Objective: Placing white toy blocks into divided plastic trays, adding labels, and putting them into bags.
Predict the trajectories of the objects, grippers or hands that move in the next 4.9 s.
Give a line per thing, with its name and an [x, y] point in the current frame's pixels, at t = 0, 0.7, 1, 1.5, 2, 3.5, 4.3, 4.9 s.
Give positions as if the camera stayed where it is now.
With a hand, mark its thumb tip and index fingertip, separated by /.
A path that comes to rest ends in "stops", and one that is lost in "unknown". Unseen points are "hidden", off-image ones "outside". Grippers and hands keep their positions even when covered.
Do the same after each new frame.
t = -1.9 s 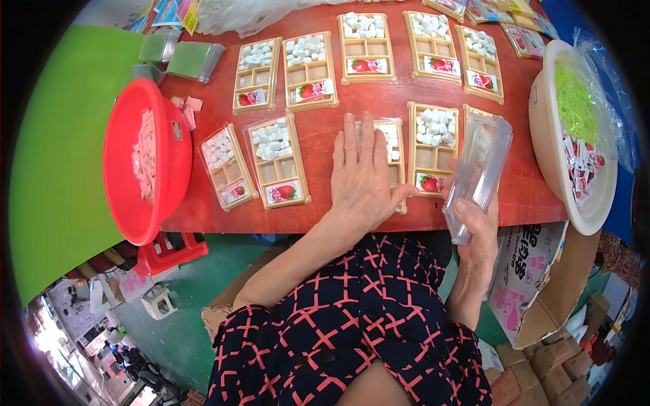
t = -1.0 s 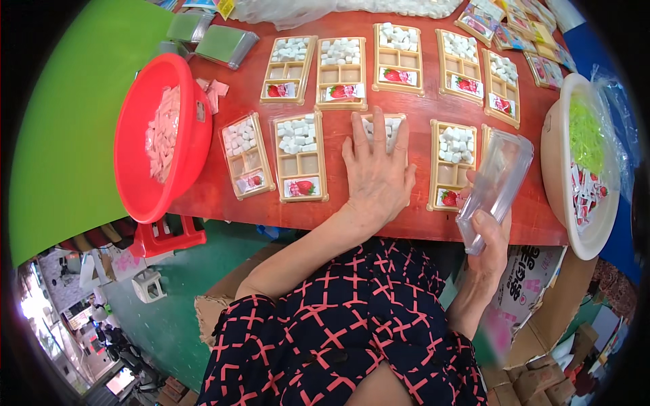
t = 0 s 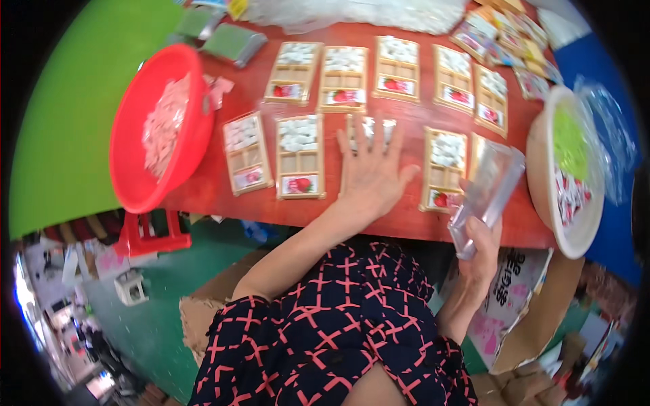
stack of clear plastic lids: [486, 195] [455, 200] [450, 204] [456, 216] [505, 192] [517, 206] [486, 199] [483, 195]
clear plastic lid: hidden hidden hidden hidden [479, 182] [436, 163] stops
left hand: [415, 170]/[401, 126] [451, 204]/[451, 202] [449, 207]/[447, 206] [455, 217]/[457, 217] [483, 200]/[478, 160] [452, 180]/[450, 135] [485, 205]/[484, 208] [482, 199]/[482, 200]
right hand: [472, 218]/[480, 181] [443, 236]/[449, 180] [436, 241]/[446, 182] [451, 252]/[448, 197] [485, 214]/[516, 173] [504, 223]/[510, 187] [480, 232]/[479, 178] [485, 229]/[474, 176]

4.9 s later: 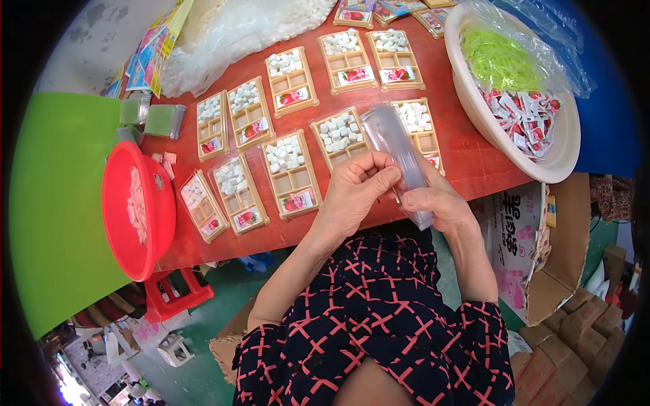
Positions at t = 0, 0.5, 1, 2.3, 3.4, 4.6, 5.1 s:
stack of clear plastic lids: [399, 162] [430, 154] [425, 163] [476, 176] [467, 174] [289, 126] [295, 115]
clear plastic lid: hidden [399, 158] [411, 169] [418, 133] [425, 138] stops
left hand: [395, 168]/[399, 168] [397, 168]/[399, 168] [414, 184]/[413, 179] [428, 141]/[414, 103] [427, 132]/[409, 94] [280, 125]/[287, 126] [252, 124]/[260, 124]
right hand: [404, 199]/[391, 145] [414, 191]/[432, 128] [430, 199]/[404, 156] [455, 207]/[468, 166] [447, 210]/[465, 157] [279, 162]/[291, 119] [279, 140]/[291, 118]

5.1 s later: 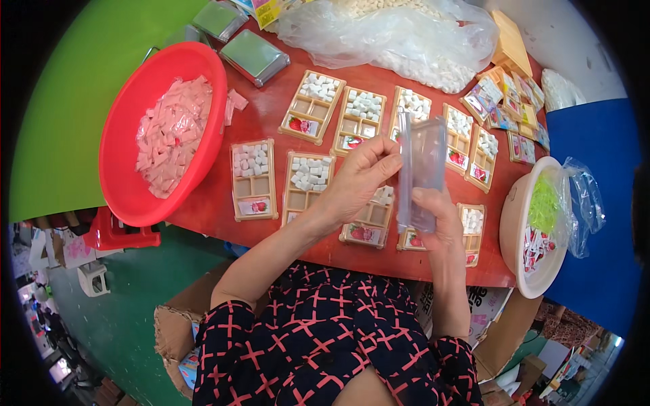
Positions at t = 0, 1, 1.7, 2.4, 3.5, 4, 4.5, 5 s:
stack of clear plastic lids: [427, 173] [438, 179] [461, 182] [455, 181] [418, 190] [444, 180] [434, 187] [452, 182]
clear plastic lid: [404, 171] [432, 181] [316, 115] [306, 104] stops
left hand: [401, 159]/[406, 163] [426, 175]/[428, 184] [316, 96]/[320, 90] [328, 105]/[308, 75] [418, 186]/[419, 186] [405, 173]/[411, 173] [431, 190]/[432, 190] [423, 173]/[419, 157]
right hand: [418, 191]/[406, 162] [439, 203]/[413, 176] [447, 197]/[450, 173] [445, 197]/[448, 167] [414, 218]/[406, 171] [424, 197]/[440, 162] [428, 212]/[414, 175] [432, 200]/[445, 164]

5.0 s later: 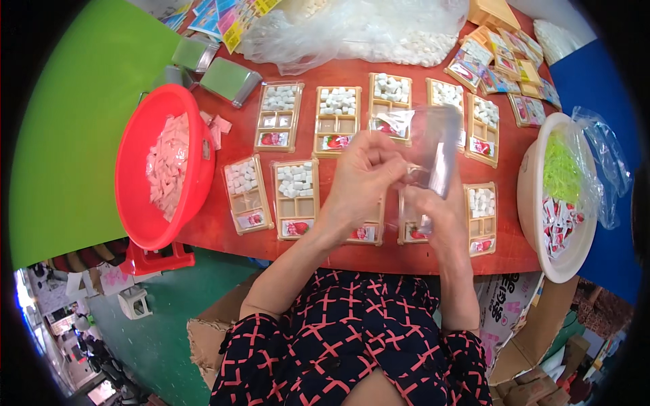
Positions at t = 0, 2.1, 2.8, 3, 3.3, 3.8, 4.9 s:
stack of clear plastic lids: [439, 162] [450, 167] [426, 178] [429, 179] [443, 179] [463, 166] [475, 167]
clear plastic lid: [408, 162] [338, 120] stops
clear plastic lid: hidden hidden hidden hidden [435, 183] [430, 162] [400, 104]
left hand: [401, 160]/[395, 143] [360, 124]/[341, 87] [430, 184]/[430, 184] [432, 182]/[434, 184] [429, 176]/[433, 181] [415, 157]/[406, 131] [411, 110]/[397, 77]
right hand: [413, 188]/[431, 144] [436, 186]/[438, 154] [424, 209]/[411, 164] [431, 207]/[412, 165] [443, 199]/[421, 169] [437, 186]/[449, 149] [462, 186]/[463, 153]

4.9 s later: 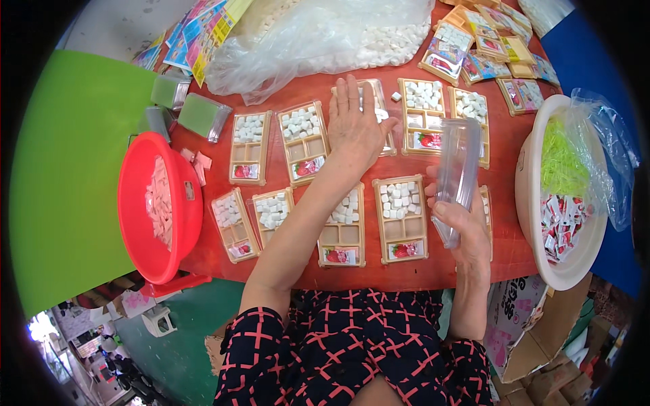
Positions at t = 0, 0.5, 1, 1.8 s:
stack of clear plastic lids: [457, 178] [462, 183] [473, 195] [463, 195]
left hand: [387, 116]/[367, 82] [386, 105]/[360, 75] [331, 10]/[331, 2] [463, 207]/[464, 206]
right hand: [439, 205]/[445, 160] [446, 211]/[449, 166] [455, 226]/[465, 170] [452, 231]/[452, 171]

